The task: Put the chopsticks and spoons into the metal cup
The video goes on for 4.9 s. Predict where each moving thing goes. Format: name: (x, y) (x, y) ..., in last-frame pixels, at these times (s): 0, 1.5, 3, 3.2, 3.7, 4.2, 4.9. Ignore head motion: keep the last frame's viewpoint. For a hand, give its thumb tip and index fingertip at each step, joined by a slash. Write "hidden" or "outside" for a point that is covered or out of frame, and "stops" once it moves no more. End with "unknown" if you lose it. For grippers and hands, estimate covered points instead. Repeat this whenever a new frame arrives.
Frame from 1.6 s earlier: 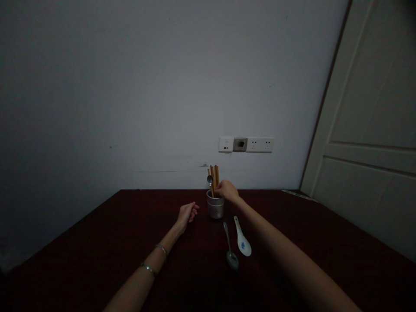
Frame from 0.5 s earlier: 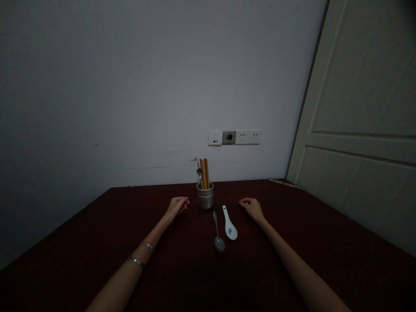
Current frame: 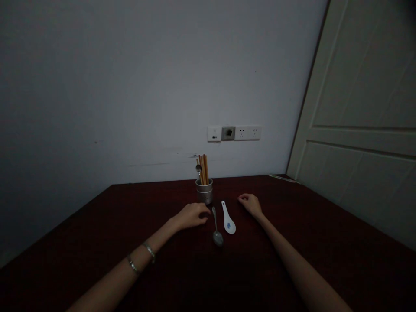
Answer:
large metal spoon: (216, 229) (214, 203) (208, 191) (209, 192) (208, 191) (207, 190) (207, 165)
left hand: (206, 219)/(211, 215) (211, 205)/(214, 205) (213, 197)/(211, 199) (214, 199)/(212, 201) (212, 198)/(211, 200) (212, 201)/(211, 202) (196, 193)/(192, 188)
right hand: (239, 198)/(238, 200) (239, 199)/(238, 201) (211, 192)/(211, 194) (211, 193)/(212, 196) (209, 192)/(209, 195) (208, 193)/(209, 196) (208, 164)/(208, 166)

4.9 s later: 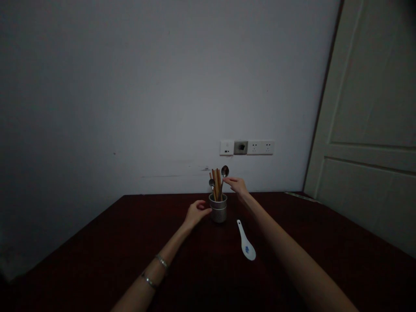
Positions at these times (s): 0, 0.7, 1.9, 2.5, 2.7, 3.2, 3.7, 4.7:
large metal spoon: (223, 180) (219, 194) stops
right hand: (223, 179)/(223, 180) (218, 197)/(219, 198) (219, 198)/(222, 199) (229, 192)/(230, 191) (224, 201)/(225, 192) (222, 208)/(222, 198) (223, 210)/(224, 199) (252, 240)/(258, 247)

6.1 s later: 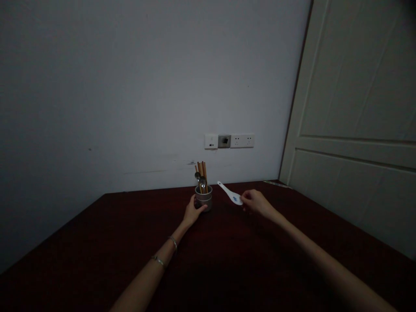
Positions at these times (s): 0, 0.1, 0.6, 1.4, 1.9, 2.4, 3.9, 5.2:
white ceramic soup spoon: (232, 196) (231, 185) (218, 175) (209, 185) (207, 190) stops
right hand: (241, 199)/(241, 203) (240, 187)/(241, 192) (219, 165)/(221, 168) (206, 178)/(207, 178) (205, 185)/(205, 185) (205, 188)/(204, 188) (206, 188)/(205, 186) (213, 211)/(210, 195)

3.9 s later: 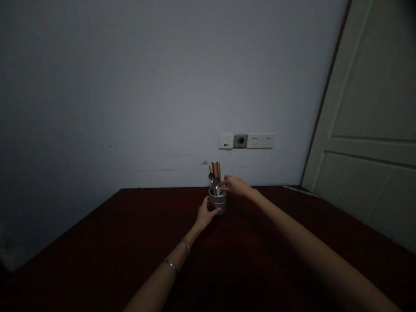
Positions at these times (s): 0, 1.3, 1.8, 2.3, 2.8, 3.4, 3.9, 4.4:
left hand: (220, 209)/(212, 196) (220, 210)/(211, 194) (220, 210)/(211, 194) (220, 208)/(206, 193) (194, 207)/(189, 197) (193, 210)/(190, 205) (193, 210)/(189, 206) (209, 201)/(196, 190)
right hand: (221, 190)/(219, 187) (227, 215)/(223, 197) (227, 214)/(224, 197) (233, 211)/(230, 196) (244, 212)/(245, 204) (245, 211)/(247, 207) stops

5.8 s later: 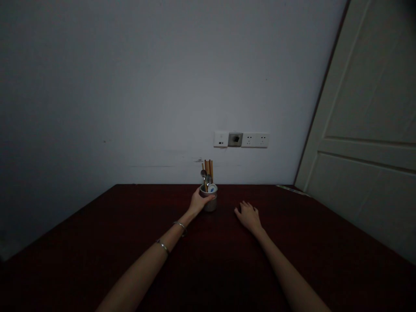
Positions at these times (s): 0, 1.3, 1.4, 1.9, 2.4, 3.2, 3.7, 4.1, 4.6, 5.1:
metal cup: (209, 199) (121, 210) (121, 212) stops
white ceramic soup spoon: (213, 188) (213, 188) (213, 188) (213, 188) (213, 188) (213, 188) (213, 188) (213, 188) (213, 188) (121, 201)
left hand: (213, 196)/(208, 188) (125, 207)/(120, 197) (125, 207)/(120, 198) (126, 208)/(120, 198) (125, 209)/(119, 199) (126, 214)/(118, 199) (124, 216)/(113, 198) (112, 223)/(99, 201) (98, 214)/(88, 198) (120, 205)/(119, 193)

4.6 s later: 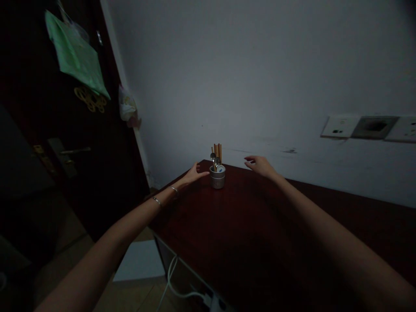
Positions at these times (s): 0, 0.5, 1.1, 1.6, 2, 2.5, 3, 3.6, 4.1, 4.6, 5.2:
white ceramic soup spoon: (221, 169) (221, 168) (221, 167) (236, 151) (243, 176) (240, 182) (242, 182) (246, 173) stops
left hand: (208, 173)/(198, 161) (220, 171)/(218, 162) (220, 172)/(219, 166) (219, 172)/(218, 167) unknown
right hand: (246, 163)/(245, 159) (221, 166)/(222, 167) (220, 164)/(220, 164) (245, 146)/(245, 148) (251, 177)/(250, 178) (247, 183)/(247, 184) (248, 181)/(250, 184) (223, 174)/(225, 166) (218, 171)/(219, 166) stops

